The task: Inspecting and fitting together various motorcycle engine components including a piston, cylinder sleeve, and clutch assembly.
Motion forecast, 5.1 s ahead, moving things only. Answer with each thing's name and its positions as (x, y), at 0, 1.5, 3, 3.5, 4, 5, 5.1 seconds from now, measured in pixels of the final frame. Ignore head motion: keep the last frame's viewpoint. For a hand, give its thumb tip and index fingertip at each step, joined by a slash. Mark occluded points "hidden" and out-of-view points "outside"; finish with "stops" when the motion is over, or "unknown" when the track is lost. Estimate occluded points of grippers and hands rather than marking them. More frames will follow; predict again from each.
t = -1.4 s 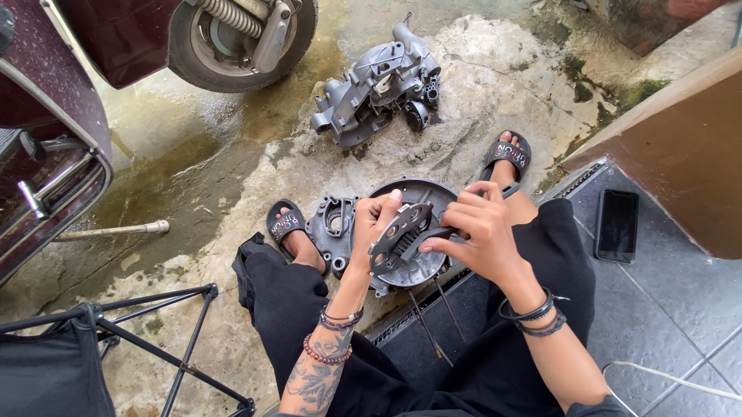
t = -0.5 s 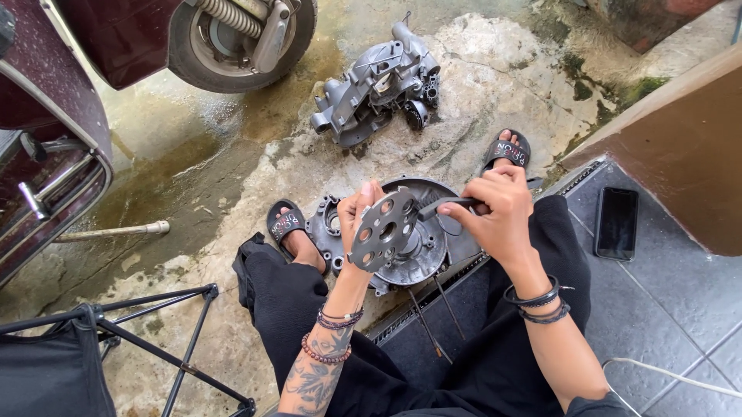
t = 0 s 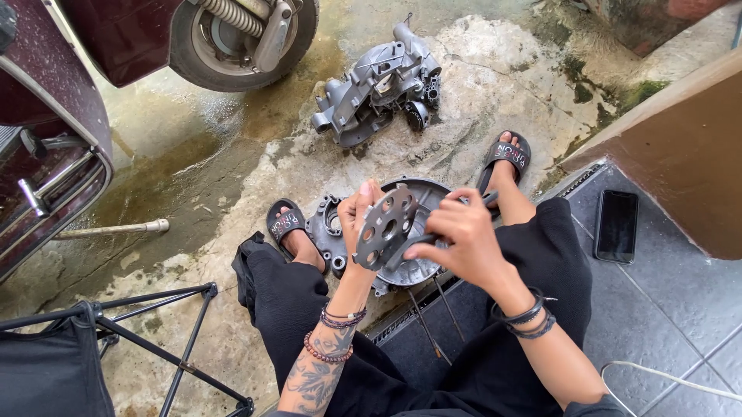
perforated metal clutch plate with hub: (385, 227) (389, 224) (393, 227) (393, 226) (405, 227) stops
dark cleaning brush: (424, 240) (436, 232) (418, 250) (443, 227) (422, 247) (442, 231) (425, 245)
left hand: (367, 184)/(383, 219) (361, 185)/(375, 222) (373, 184)/(383, 220) (373, 186)/(383, 221) (386, 189)/(399, 219) (392, 188)/(406, 221) (385, 186)/(400, 217)
right hand: (400, 254)/(432, 241) (407, 241)/(432, 234) (394, 269)/(426, 253) (412, 241)/(443, 232) (400, 266)/(430, 253) (417, 251)/(448, 235) (403, 262)/(436, 247)

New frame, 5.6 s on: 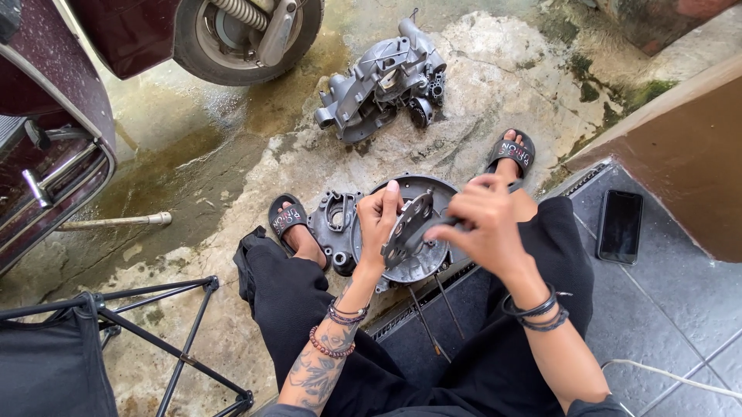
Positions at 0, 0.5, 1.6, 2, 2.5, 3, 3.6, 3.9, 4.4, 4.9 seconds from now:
perforated metal clutch plate with hub: (407, 228) (405, 232) (384, 219) (389, 221) (391, 229) (393, 230) (402, 227) (389, 212) (355, 204) (352, 206)
dark cleaning brush: (451, 222) (460, 210) (421, 214) (424, 226) (439, 206) (429, 228) (448, 196) (449, 190) (417, 222) (440, 201)
left hand: (393, 184)/(401, 216) (398, 186)/(396, 223) (369, 177)/(387, 201) (382, 174)/(397, 211) (394, 184)/(395, 219) (402, 191)/(409, 212) (406, 195)/(402, 221) (395, 187)/(397, 206) (367, 175)/(377, 181) (359, 168)/(378, 162)
right hand: (419, 235)/(452, 225) (431, 220)/(463, 213) (417, 214)/(430, 227) (411, 224)/(427, 235) (433, 204)/(447, 225) (414, 228)/(437, 241) (442, 196)/(451, 215) (451, 190)/(452, 175) (417, 224)/(400, 215) (438, 208)/(428, 199)

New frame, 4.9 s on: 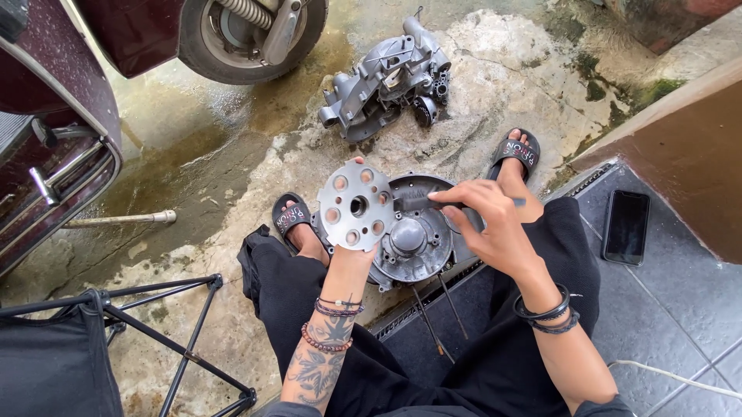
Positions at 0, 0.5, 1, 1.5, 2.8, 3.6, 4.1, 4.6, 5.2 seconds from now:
perforated metal clutch plate with hub: (357, 206) (395, 217) (389, 215) (401, 217) (398, 225) (438, 186) (393, 203) (398, 210) (401, 212)
dark cleaning brush: (446, 202) (428, 230) (415, 242) (421, 244) (481, 193) (528, 221) (451, 235) (432, 255) (440, 247)
left hand: (365, 168)/(384, 162) (386, 195)/(408, 172) (381, 188)/(404, 172) (395, 193)/(418, 179) (414, 206)/(428, 187) (377, 184)/(409, 165) (346, 178)/(397, 139) (355, 191)/(410, 135) (364, 198)/(414, 136)
right hand: (444, 208)/(434, 199) (399, 257)/(418, 230) (385, 277)/(405, 247) (388, 285)/(412, 246) (455, 208)/(468, 186) (487, 183)/(494, 190) (413, 291)/(443, 199) (416, 257)/(416, 250) (419, 247)/(423, 242)

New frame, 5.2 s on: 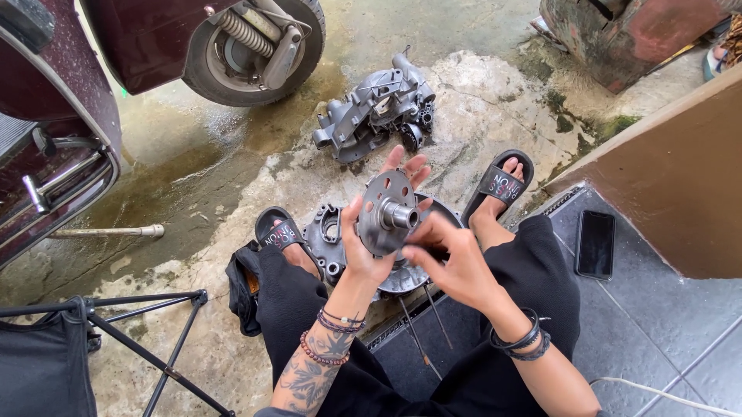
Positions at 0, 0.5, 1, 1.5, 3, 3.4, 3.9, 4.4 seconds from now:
perforated metal clutch plate with hub: (388, 213) (389, 210) (384, 205) (377, 200) (391, 211) (391, 213) (394, 213) (388, 210)
dark cleaning brush: (423, 248) (401, 239) (398, 236) (435, 209) (431, 218) stops
left hand: (356, 198)/(400, 147) (372, 209)/(383, 149) (355, 214)/(372, 146) (347, 203)/(377, 141) (365, 213)/(406, 159) (368, 213)/(408, 161) (369, 210)/(408, 159) (367, 206)/(403, 157)
right hand: (404, 249)/(408, 243) (402, 236)/(405, 233) (400, 243)/(403, 241) (429, 211)/(431, 207) (402, 251)/(429, 224) stops

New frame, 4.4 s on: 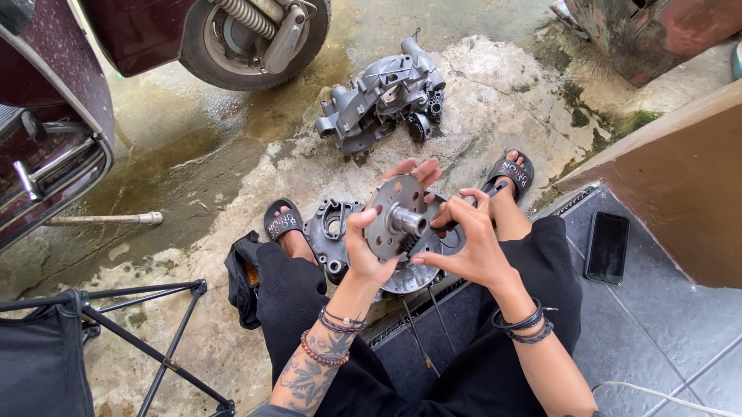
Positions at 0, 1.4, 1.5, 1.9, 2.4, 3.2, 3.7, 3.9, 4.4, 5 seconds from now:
perforated metal clutch plate with hub: (395, 218) (398, 222) (398, 222) (396, 224) (397, 224) (398, 224) (405, 227) (411, 232) (414, 232) (418, 227)
dark cleaning brush: (436, 227) (448, 220) (443, 228) (422, 247) (444, 225) (442, 262) (438, 216) (442, 223) (449, 212) (457, 215)
left hand: (373, 214)/(413, 159) (380, 226)/(416, 169) (381, 228)/(412, 169) (392, 239)/(406, 175) (385, 239)/(408, 174) (387, 243)/(412, 169) (387, 242)/(422, 172) (387, 242)/(427, 178) (395, 244)/(438, 180) (410, 245)/(434, 181)
right hand: (409, 257)/(437, 229) (416, 240)/(444, 219) (402, 258)/(431, 227) (402, 270)/(418, 247) (410, 248)/(433, 228) (426, 227)/(427, 226) (439, 219)/(440, 212) (441, 225)/(444, 215) (450, 213)/(452, 202) (444, 218)/(451, 207)

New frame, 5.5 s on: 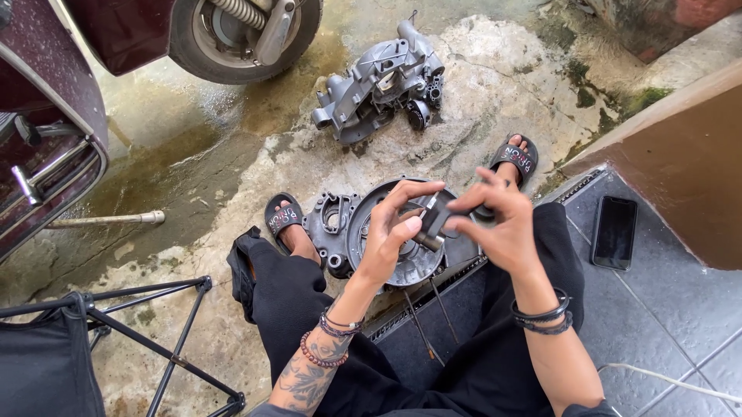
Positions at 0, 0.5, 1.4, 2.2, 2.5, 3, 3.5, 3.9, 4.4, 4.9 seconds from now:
perforated metal clutch plate with hub: (422, 221) (410, 220) (413, 198) (383, 199) (398, 201) (415, 223) (428, 236) (410, 222) (396, 199) (372, 197)
dark cleaning brush: (463, 210) (467, 191) (469, 194) (457, 206) (464, 198) (479, 204) (476, 231) (501, 197) (442, 197) (420, 208)
left hand: (423, 227)/(447, 185) (390, 192)/(421, 179) (445, 253)/(402, 148) (403, 231)/(382, 145) (411, 244)/(403, 155) (443, 276)/(432, 169) (443, 288)/(453, 198) (373, 241)/(435, 169) (380, 183)/(384, 162) (393, 216)/(353, 154)
right hand: (440, 225)/(453, 208) (451, 191)/(460, 183) (431, 201)/(435, 180) (436, 219)/(437, 204) (445, 206)/(451, 189) (475, 200)/(472, 194) (459, 225)/(470, 236) (497, 184)/(497, 196) (435, 195)/(426, 192) (412, 207)/(413, 217)

